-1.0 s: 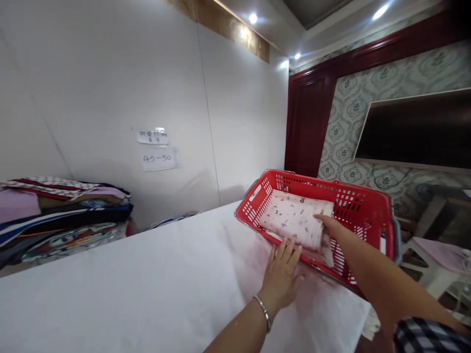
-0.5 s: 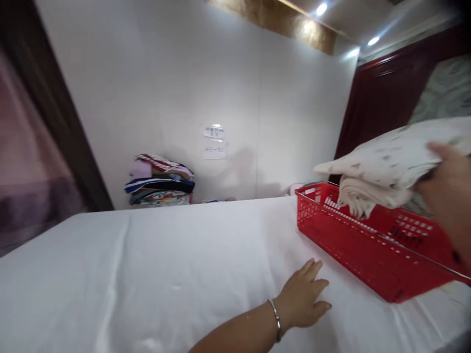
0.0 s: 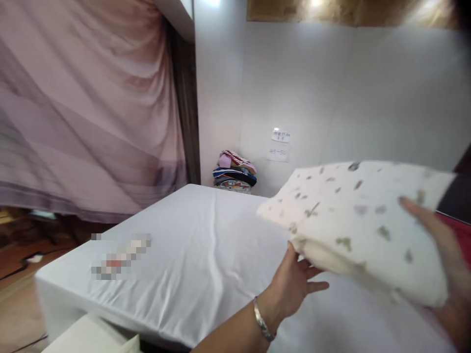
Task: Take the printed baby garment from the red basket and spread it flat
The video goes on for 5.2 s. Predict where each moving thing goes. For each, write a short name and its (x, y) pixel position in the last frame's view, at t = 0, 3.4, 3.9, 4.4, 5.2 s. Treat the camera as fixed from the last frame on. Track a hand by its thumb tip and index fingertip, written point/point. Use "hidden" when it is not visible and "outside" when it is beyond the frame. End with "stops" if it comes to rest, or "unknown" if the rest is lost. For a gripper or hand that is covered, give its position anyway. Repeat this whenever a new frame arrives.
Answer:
white printed baby garment: (361, 224) (298, 264) (298, 264) (318, 274) (262, 264)
cream pillow-like cloth with gray spots: hidden (186, 201) (176, 206) (184, 211) (184, 211)
left hand: (291, 244)/(312, 243) (187, 200)/(186, 197) (184, 218)/(181, 219) (227, 252)/(229, 252) unknown

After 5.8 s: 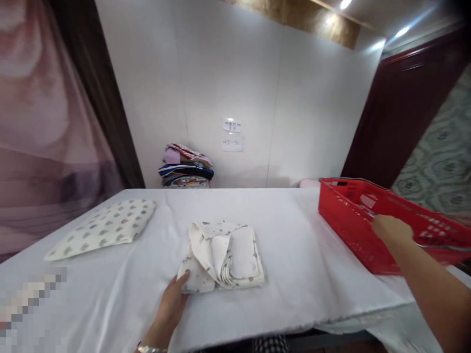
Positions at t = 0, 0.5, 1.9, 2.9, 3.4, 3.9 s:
white printed baby garment: (222, 257) (220, 256) (205, 272) (200, 279) (227, 258) (224, 293)
left hand: (192, 274)/(192, 266) (185, 261)/(184, 256) (154, 219)/(141, 214) (247, 268)/(250, 266) (165, 189)/(165, 189) (178, 238)/(173, 235)
right hand: (378, 223)/(378, 225) (257, 277)/(253, 259) (286, 246)/(280, 244) (264, 261)/(258, 253) (318, 250)/(316, 248) (288, 282)/(284, 274)

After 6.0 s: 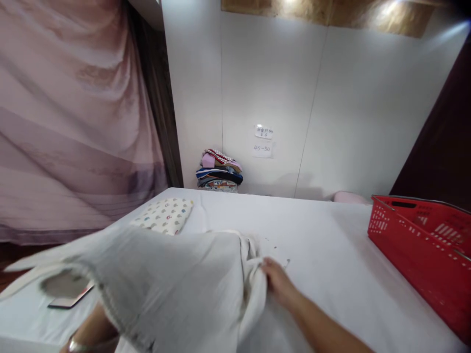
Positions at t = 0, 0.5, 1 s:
white printed baby garment: (177, 284) (229, 182) (276, 278)
right hand: (260, 263)/(258, 261) (373, 160)/(380, 153) (363, 260)/(360, 252)

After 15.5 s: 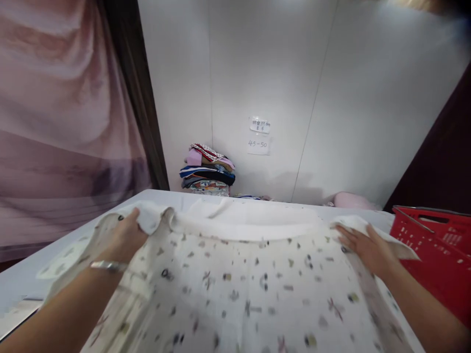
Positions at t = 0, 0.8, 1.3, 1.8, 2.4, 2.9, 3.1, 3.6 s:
white printed baby garment: (243, 289) (239, 273) (234, 273) (239, 280) (243, 294) stops
right hand: (365, 222)/(342, 221) (388, 346)/(380, 327) (403, 327)/(397, 326) (412, 325)/(416, 333) outside/(424, 333) (410, 332)/(407, 323) (416, 327)/(407, 312) (403, 330)/(404, 334)

